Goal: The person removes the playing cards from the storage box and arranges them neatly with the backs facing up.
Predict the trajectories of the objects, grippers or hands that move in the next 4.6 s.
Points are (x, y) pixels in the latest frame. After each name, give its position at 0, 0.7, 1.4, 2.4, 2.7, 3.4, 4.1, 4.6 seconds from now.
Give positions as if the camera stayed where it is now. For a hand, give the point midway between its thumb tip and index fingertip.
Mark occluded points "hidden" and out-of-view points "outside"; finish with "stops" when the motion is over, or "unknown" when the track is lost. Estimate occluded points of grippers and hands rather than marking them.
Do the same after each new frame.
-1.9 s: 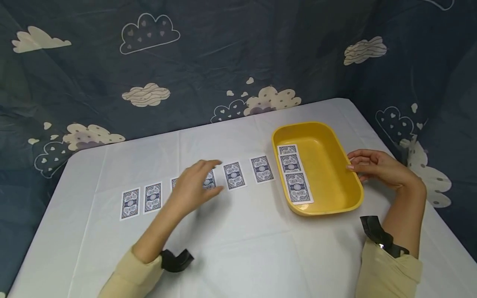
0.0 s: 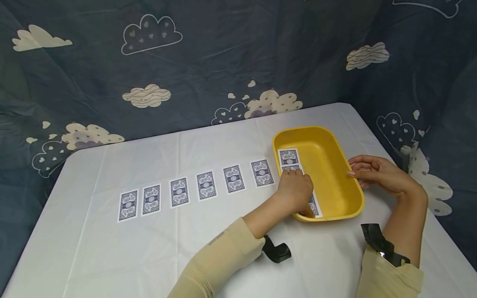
blue-backed playing card: (309, 202) (311, 197) (299, 177) (273, 214) (274, 216) (277, 220) stops
left hand: (313, 200) (320, 199) (308, 179) (281, 212) (283, 212) (291, 189) (314, 201) (315, 203)

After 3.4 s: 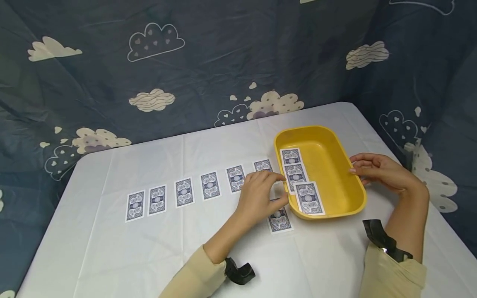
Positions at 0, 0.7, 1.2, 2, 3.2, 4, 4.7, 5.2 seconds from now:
blue-backed playing card: (309, 199) (311, 199) (312, 199) (293, 183) (246, 216) stops
blue-backed playing card: hidden hidden hidden (309, 199) (309, 199) (311, 200) (315, 190) (279, 182)
left hand: (292, 187) (316, 199) (317, 201) (296, 184) (310, 191) (316, 199) (317, 189) (282, 181)

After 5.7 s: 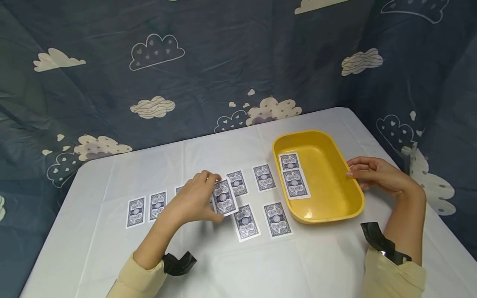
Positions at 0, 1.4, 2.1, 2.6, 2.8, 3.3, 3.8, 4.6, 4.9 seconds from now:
blue-backed playing card: (224, 198) (218, 227) stops
blue-backed playing card: (295, 184) (295, 184) (295, 184) (298, 188) (300, 191) (306, 203) (314, 201) stops
left hand: (229, 196) (230, 221) (305, 180) (306, 188) (308, 191) (312, 191) (320, 200) (320, 206) (320, 205)

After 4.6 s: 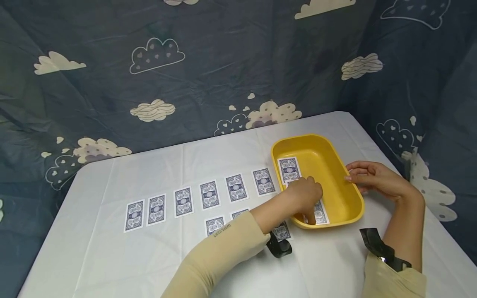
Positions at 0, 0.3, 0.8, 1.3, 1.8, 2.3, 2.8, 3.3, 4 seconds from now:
blue-backed playing card: (315, 208) (313, 208) (313, 206) (286, 181) (199, 209) (187, 238) stops
left hand: (320, 211) (320, 209) (320, 206) (292, 181) (209, 208) (197, 237) (197, 237) (231, 204) (297, 181)

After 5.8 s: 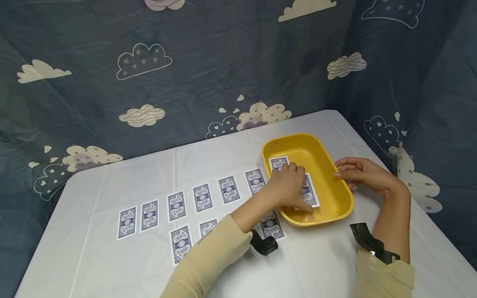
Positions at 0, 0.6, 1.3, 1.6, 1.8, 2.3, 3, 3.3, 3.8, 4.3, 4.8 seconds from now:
blue-backed playing card: (305, 191) (276, 181) (165, 226) (155, 248) (152, 247) (149, 249) stops
blue-backed playing card: (280, 166) (280, 166) (280, 166) (280, 166) (280, 166) (280, 166) (280, 166) (280, 166) (280, 166) (285, 172) (290, 176)
left hand: (312, 192) (283, 181) (178, 223) (167, 244) (166, 245) (162, 245) (214, 198) (259, 174) (296, 175) stops

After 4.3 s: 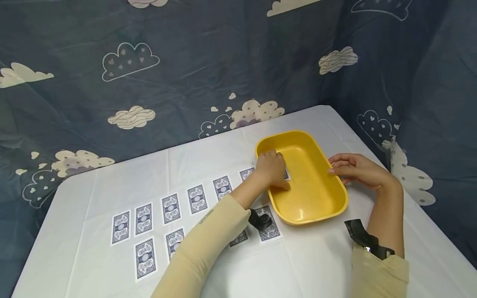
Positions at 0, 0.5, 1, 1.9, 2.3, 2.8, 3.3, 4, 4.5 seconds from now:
blue-backed playing card: (279, 170) (285, 174) (284, 176) (270, 161) (226, 179) (155, 240) (120, 265) (113, 270) (113, 270)
left hand: (289, 173) (291, 176) (291, 178) (275, 164) (231, 185) (162, 244) (127, 269) (123, 274) (121, 271)

